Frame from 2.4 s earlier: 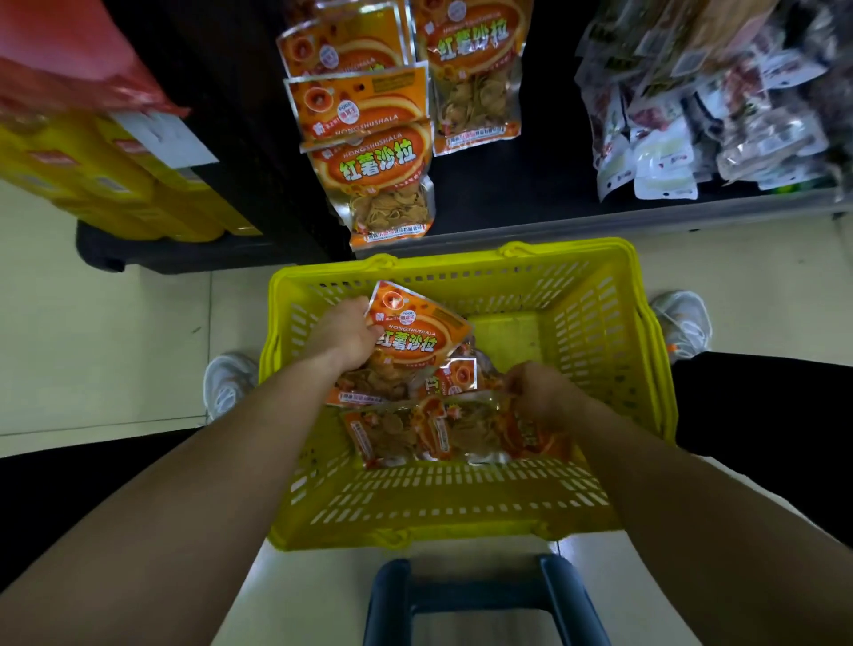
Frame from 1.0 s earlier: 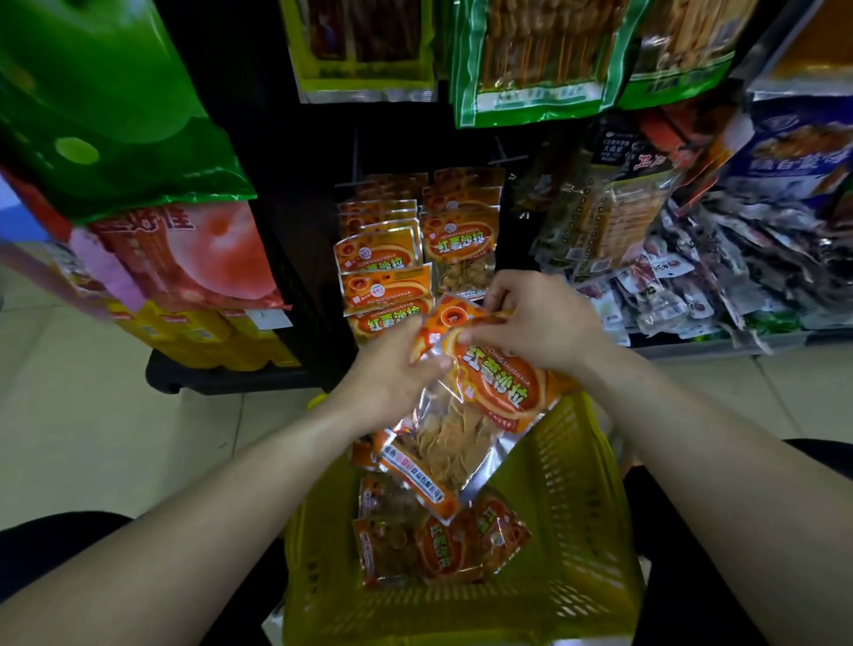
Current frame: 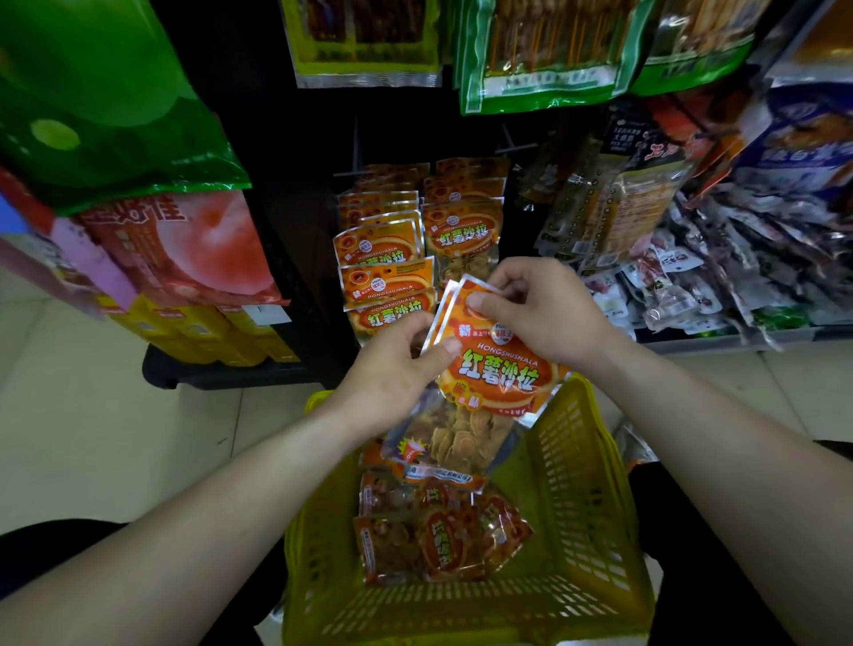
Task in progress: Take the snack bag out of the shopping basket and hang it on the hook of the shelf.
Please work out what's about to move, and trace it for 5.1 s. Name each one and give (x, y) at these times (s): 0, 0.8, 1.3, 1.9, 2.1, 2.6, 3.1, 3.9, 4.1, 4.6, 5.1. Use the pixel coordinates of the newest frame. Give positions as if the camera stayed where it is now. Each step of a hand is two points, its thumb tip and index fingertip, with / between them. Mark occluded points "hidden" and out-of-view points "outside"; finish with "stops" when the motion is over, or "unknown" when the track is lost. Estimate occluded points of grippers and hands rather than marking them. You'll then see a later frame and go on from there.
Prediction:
bunch of orange snack bags: (473, 384) (466, 376) (486, 338) (502, 347) (489, 344) (465, 368) (482, 348) (472, 265) (467, 262) (468, 257) (467, 280)
left hand: (456, 337)/(462, 331) (446, 328)/(457, 332) (437, 372)/(428, 350) (446, 374)/(421, 368) (446, 380)/(433, 357) (469, 361)/(463, 343) (474, 344)/(455, 311) (493, 327)/(476, 300) (487, 316)/(466, 283) (480, 314)/(462, 279) (459, 382)/(445, 344)
right hand: (468, 296)/(488, 306) (460, 306)/(476, 311) (494, 261)/(501, 272) (511, 252)/(519, 264) (483, 286)/(495, 296) (458, 294)/(472, 306) (506, 292)/(511, 296) (476, 236)/(475, 229) (468, 232)/(465, 225) (495, 235)/(499, 202) (529, 351)/(533, 314)

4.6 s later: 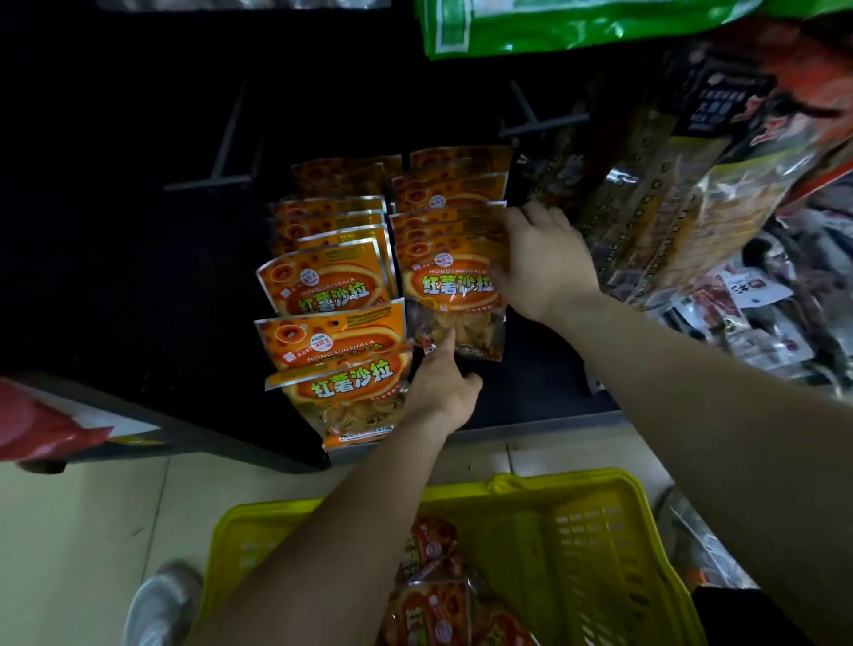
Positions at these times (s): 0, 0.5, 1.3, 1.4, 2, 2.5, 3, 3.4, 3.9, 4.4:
bunch of orange snack bags: (456, 293) (455, 332) (455, 332) (455, 332) (455, 332) (455, 332) (455, 332) (455, 332) (455, 332) hidden
bunch of orange snack bags: (429, 615) (429, 615) (429, 622) (433, 625) (414, 617) (452, 587) (452, 548) (462, 480) (422, 434) (434, 381)
left hand: (475, 372)/(448, 320) (444, 505)/(423, 434) outside/(410, 614) outside/(415, 640) (384, 618)/(382, 601) (417, 603)/(408, 590) (416, 611)/(397, 567) outside (262, 620)/(301, 585) (234, 456)/(283, 432)
right hand: (495, 265)/(500, 215) (553, 459)/(557, 394) outside/(437, 626) outside/(439, 612) (457, 617)/(457, 609) (471, 585)/(473, 610) (456, 611)/(456, 603) outside (579, 606)/(588, 393) (493, 398)/(487, 366)

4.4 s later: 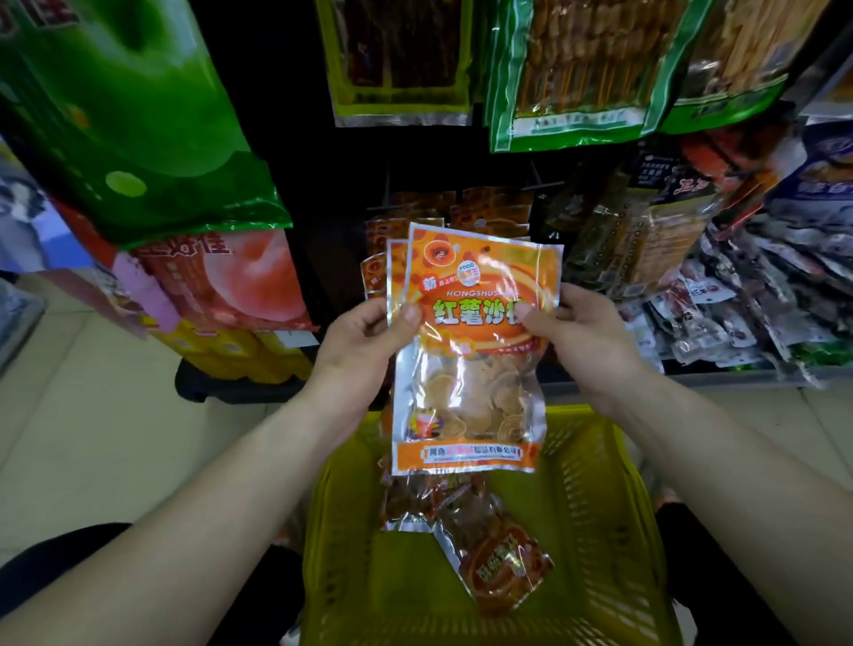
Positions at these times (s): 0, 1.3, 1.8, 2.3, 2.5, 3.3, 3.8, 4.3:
bunch of orange snack bags: (472, 352) (477, 354) (469, 354) (470, 365) (468, 362) (470, 362) (468, 364) (466, 394)
left hand: (417, 308)/(427, 309) (434, 304)/(434, 296) (420, 308)/(423, 297) (417, 313)/(425, 317) (415, 308)/(424, 310) (414, 310)/(422, 308) (417, 310)/(424, 311) (454, 340)/(453, 343)
right hand: (518, 305)/(515, 293) (521, 293)/(530, 289) (537, 278)/(530, 275) (534, 283)/(547, 296) (533, 283)/(547, 295) (534, 281)/(542, 302) (531, 289)/(541, 305) (490, 343)/(496, 335)

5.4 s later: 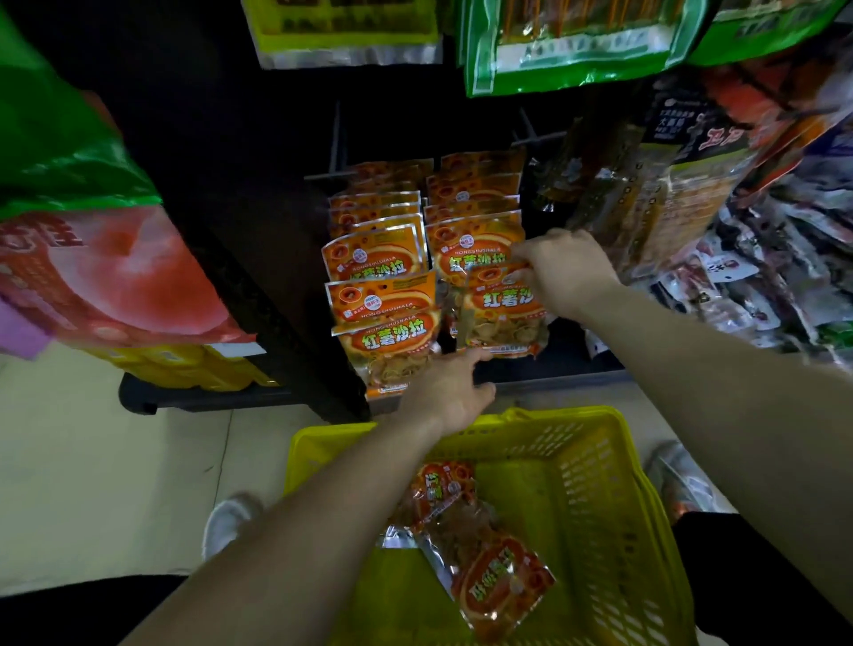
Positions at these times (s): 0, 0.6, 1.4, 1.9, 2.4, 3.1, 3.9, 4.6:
bunch of orange snack bags: (501, 309) (484, 299) (490, 258) stops
bunch of orange snack bags: (477, 559) (477, 559) (477, 559) (467, 551) (473, 568) (478, 542) (513, 512) (503, 411)
left hand: (494, 380)/(491, 348) (504, 362)/(501, 323) (423, 506)/(409, 461) (431, 533)/(416, 476) (422, 547)/(406, 512) (409, 510)/(408, 521) (427, 427)/(464, 444) (461, 357)/(455, 343)
right hand: (514, 269)/(509, 262) (482, 275)/(475, 247) (543, 467)/(538, 435) (511, 569)/(521, 540) (527, 535)/(524, 521) (528, 501)/(522, 495) (495, 424)/(522, 336) (464, 328)/(527, 312)

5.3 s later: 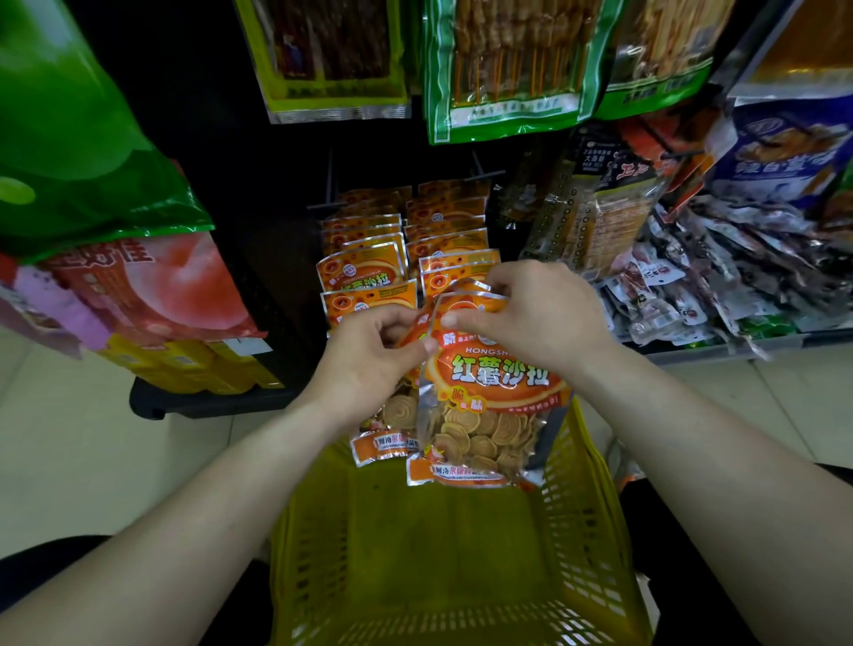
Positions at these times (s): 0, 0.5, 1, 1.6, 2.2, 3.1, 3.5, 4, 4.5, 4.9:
bunch of orange snack bags: (480, 389) (476, 379) (472, 380) (469, 374) (467, 372) (481, 325) (473, 331) (466, 338) (484, 352) (490, 330)
left hand: (436, 338)/(438, 327) (425, 332)/(435, 324) (428, 336)/(424, 330) (424, 331)/(421, 337) (426, 331)/(424, 338) (412, 388)/(402, 360) (398, 381)/(394, 362) (397, 389)/(387, 382) (413, 416)/(403, 397) (411, 402)/(406, 375)
right hand: (439, 316)/(500, 312) (466, 300)/(487, 295) (461, 298)/(494, 289) (462, 296)/(485, 294) (467, 296)/(494, 306) (505, 251)/(515, 255) (503, 255)/(511, 259) (490, 260)/(499, 263) (506, 262)/(510, 268) (510, 265)/(512, 269)

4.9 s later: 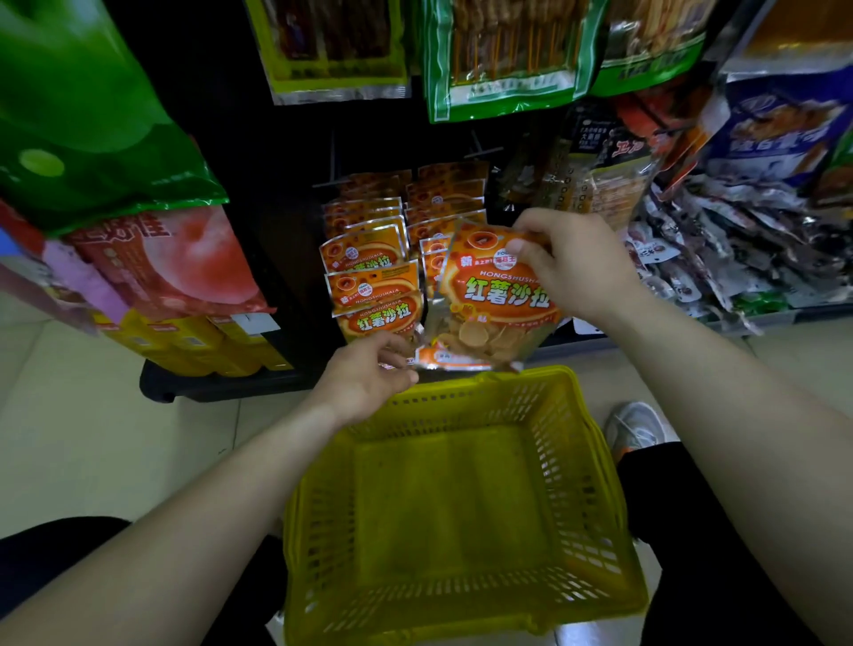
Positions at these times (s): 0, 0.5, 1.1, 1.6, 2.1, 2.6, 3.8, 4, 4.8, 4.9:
bunch of orange snack bags: (490, 298) (510, 293) (472, 308) (468, 306) (467, 312) (467, 313) (467, 303) (464, 298) (465, 309) (465, 308)
left hand: (416, 373)/(410, 349) (417, 366)/(411, 346) (480, 347)/(481, 329) (475, 350)/(476, 325) (483, 355)/(483, 329) (446, 354)/(444, 327) (402, 338)/(387, 307) (401, 331)/(386, 299) (395, 336)/(388, 306) (409, 324)/(404, 296)
right hand: (509, 239)/(511, 242) (513, 240)/(515, 237) (468, 269)/(471, 272) (461, 267)/(462, 269) (462, 277)/(462, 271) (485, 291)/(495, 248) (458, 331)/(477, 298) (456, 329)/(473, 293) (471, 326)/(485, 300) (476, 319)/(488, 286)

